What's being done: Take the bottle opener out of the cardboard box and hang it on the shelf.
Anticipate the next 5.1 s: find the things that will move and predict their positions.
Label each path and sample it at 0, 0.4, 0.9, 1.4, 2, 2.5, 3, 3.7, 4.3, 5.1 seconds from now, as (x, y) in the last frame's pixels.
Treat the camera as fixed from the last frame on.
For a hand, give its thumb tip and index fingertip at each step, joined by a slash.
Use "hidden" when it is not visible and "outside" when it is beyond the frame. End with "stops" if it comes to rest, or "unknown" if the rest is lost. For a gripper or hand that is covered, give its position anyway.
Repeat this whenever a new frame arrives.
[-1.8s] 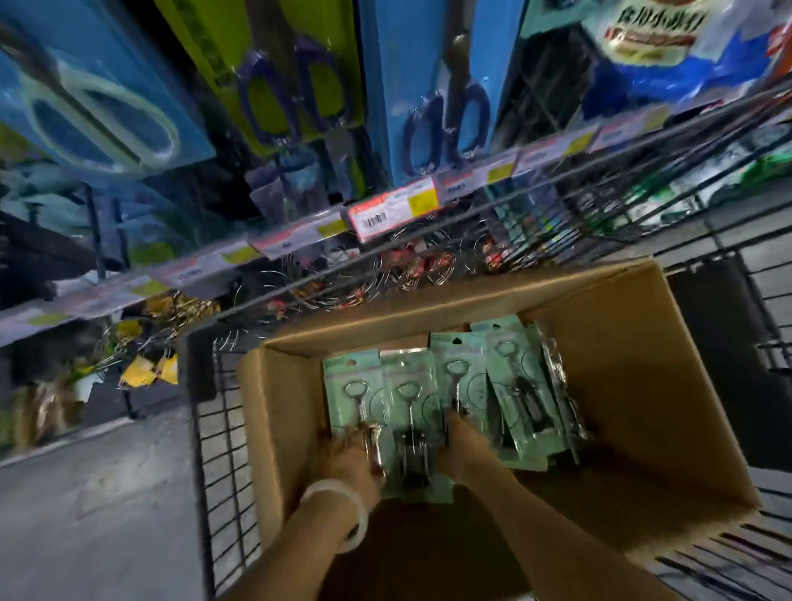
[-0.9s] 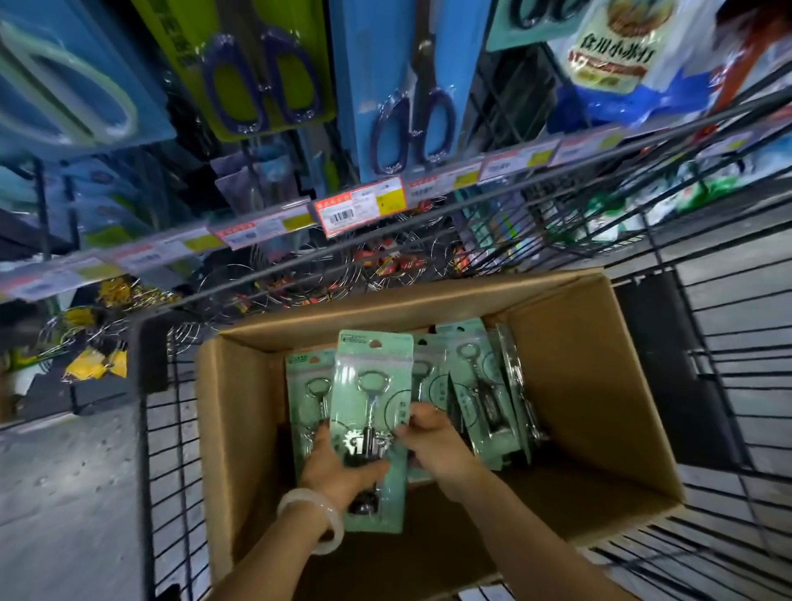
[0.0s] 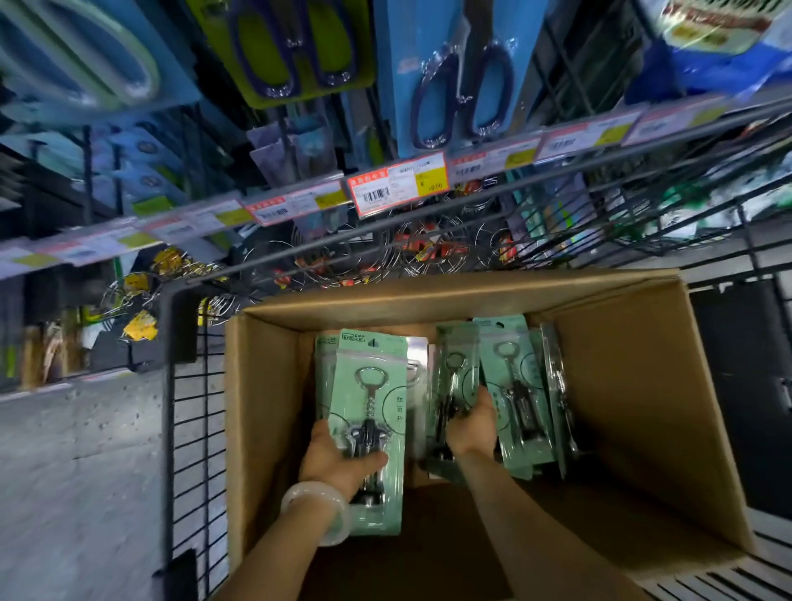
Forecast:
winged corkscrew in green pack: (368, 430) (362, 465) outside hidden hidden hidden hidden hidden hidden hidden
winged corkscrew in green pack: (455, 397) (475, 426) outside hidden hidden hidden hidden hidden hidden hidden
left hand: (390, 461)/(344, 421) (380, 507)/(346, 451) outside unknown
right hand: (462, 430)/(482, 381) (489, 460)/(494, 407) outside unknown

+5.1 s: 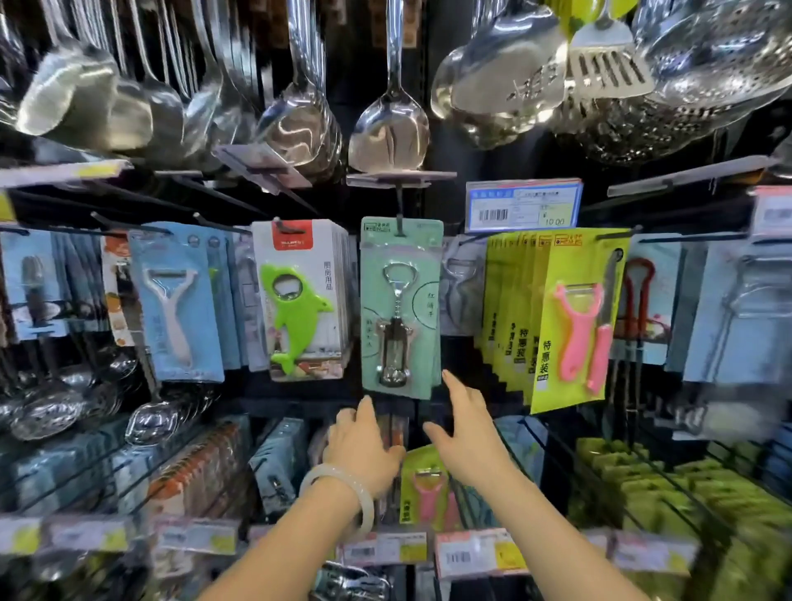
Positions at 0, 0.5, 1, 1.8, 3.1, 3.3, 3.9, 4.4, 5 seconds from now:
left hand: (404, 439)/(365, 393) (544, 563)/(528, 496) outside outside outside outside outside outside outside
right hand: (424, 419)/(443, 363) (600, 567)/(592, 489) outside outside outside outside outside outside outside

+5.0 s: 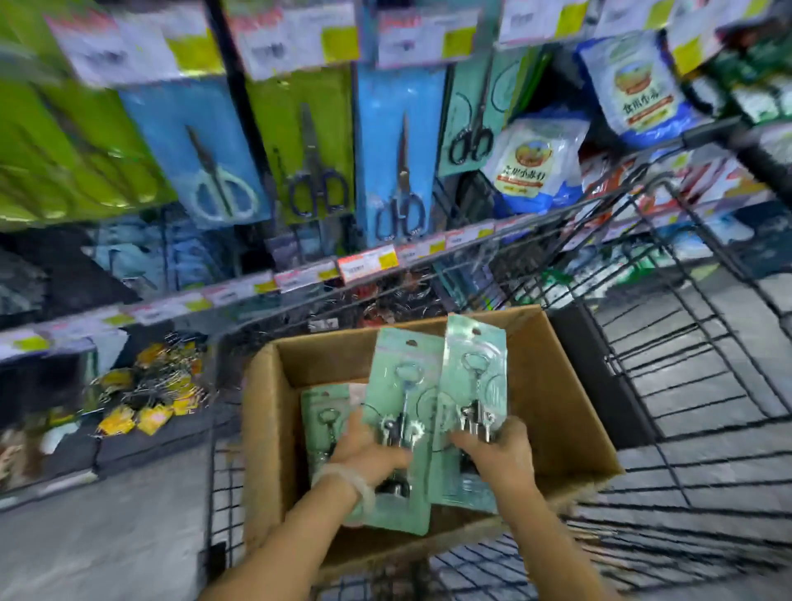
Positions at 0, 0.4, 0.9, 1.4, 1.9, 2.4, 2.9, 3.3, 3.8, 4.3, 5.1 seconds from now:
winged corkscrew in green pack: (401, 427) outside hidden hidden hidden hidden hidden hidden hidden hidden hidden
winged corkscrew in green pack: (471, 411) (179, 423) outside hidden hidden hidden hidden hidden hidden hidden hidden
left hand: (419, 460)/(387, 416) (61, 554)/outside unknown
right hand: (441, 441)/(471, 433) (120, 500)/(225, 409) outside unknown

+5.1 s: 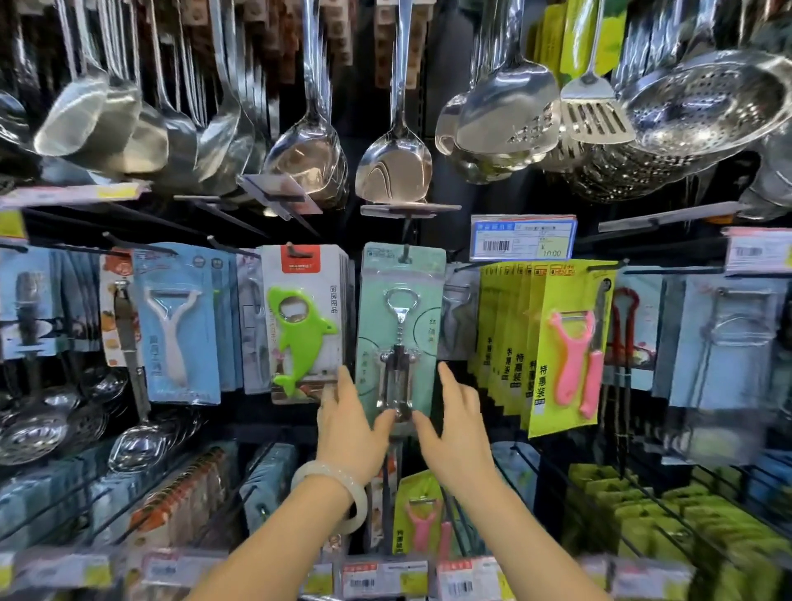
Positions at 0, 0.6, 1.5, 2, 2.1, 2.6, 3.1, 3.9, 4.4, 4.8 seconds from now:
left hand: (391, 407)/(337, 358) (552, 596)/(518, 501) outside outside outside outside outside outside outside outside
right hand: (412, 409)/(440, 357) (585, 576)/(584, 494) unknown

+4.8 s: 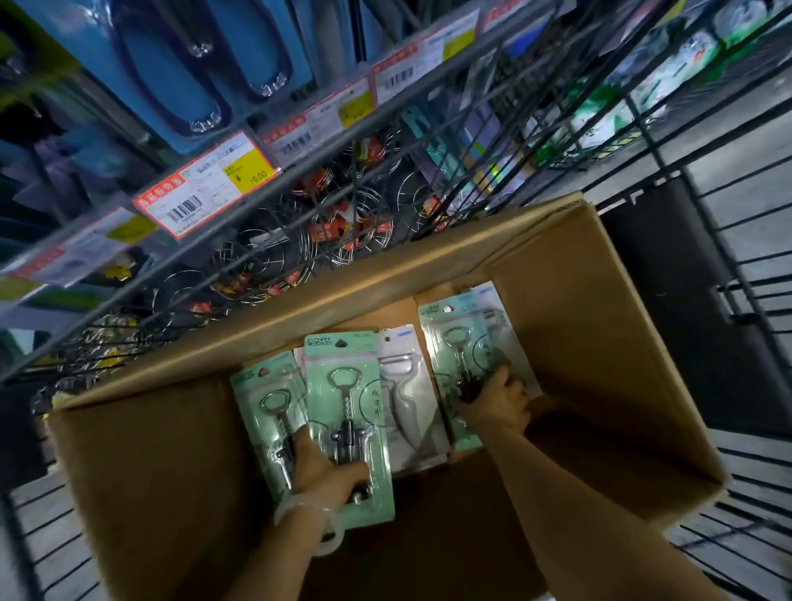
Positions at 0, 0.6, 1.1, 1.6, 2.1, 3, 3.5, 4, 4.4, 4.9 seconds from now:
winged corkscrew in green pack: (348, 427) (342, 460) outside hidden hidden hidden hidden hidden hidden hidden
winged corkscrew in green pack: (464, 368) (451, 400) outside hidden hidden hidden hidden hidden hidden hidden
left hand: (369, 474)/(313, 418) (368, 512)/(311, 431) outside unknown
right hand: (447, 399)/(508, 359) (416, 418)/(472, 390) outside unknown

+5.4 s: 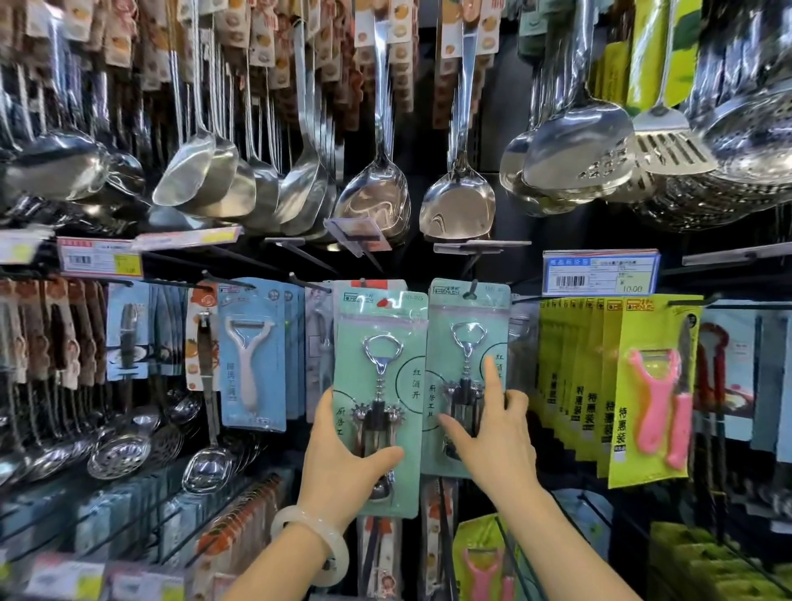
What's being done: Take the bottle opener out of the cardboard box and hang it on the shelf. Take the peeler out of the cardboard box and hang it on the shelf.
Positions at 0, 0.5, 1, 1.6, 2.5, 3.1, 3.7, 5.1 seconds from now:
winged corkscrew in green pack: (379, 400) (387, 408) (451, 402) (470, 387) (467, 367) (467, 367) hidden hidden
left hand: (405, 444)/(347, 370) (411, 456)/(362, 385) (471, 450)/(421, 375) (492, 427)/(433, 358) (470, 487)/(418, 410) outside/(599, 591) unknown
right hand: (440, 410)/(495, 350) (450, 400)/(482, 364) (448, 434)/(485, 367) (470, 406)/(502, 347) (487, 450)/(513, 403) outside unknown

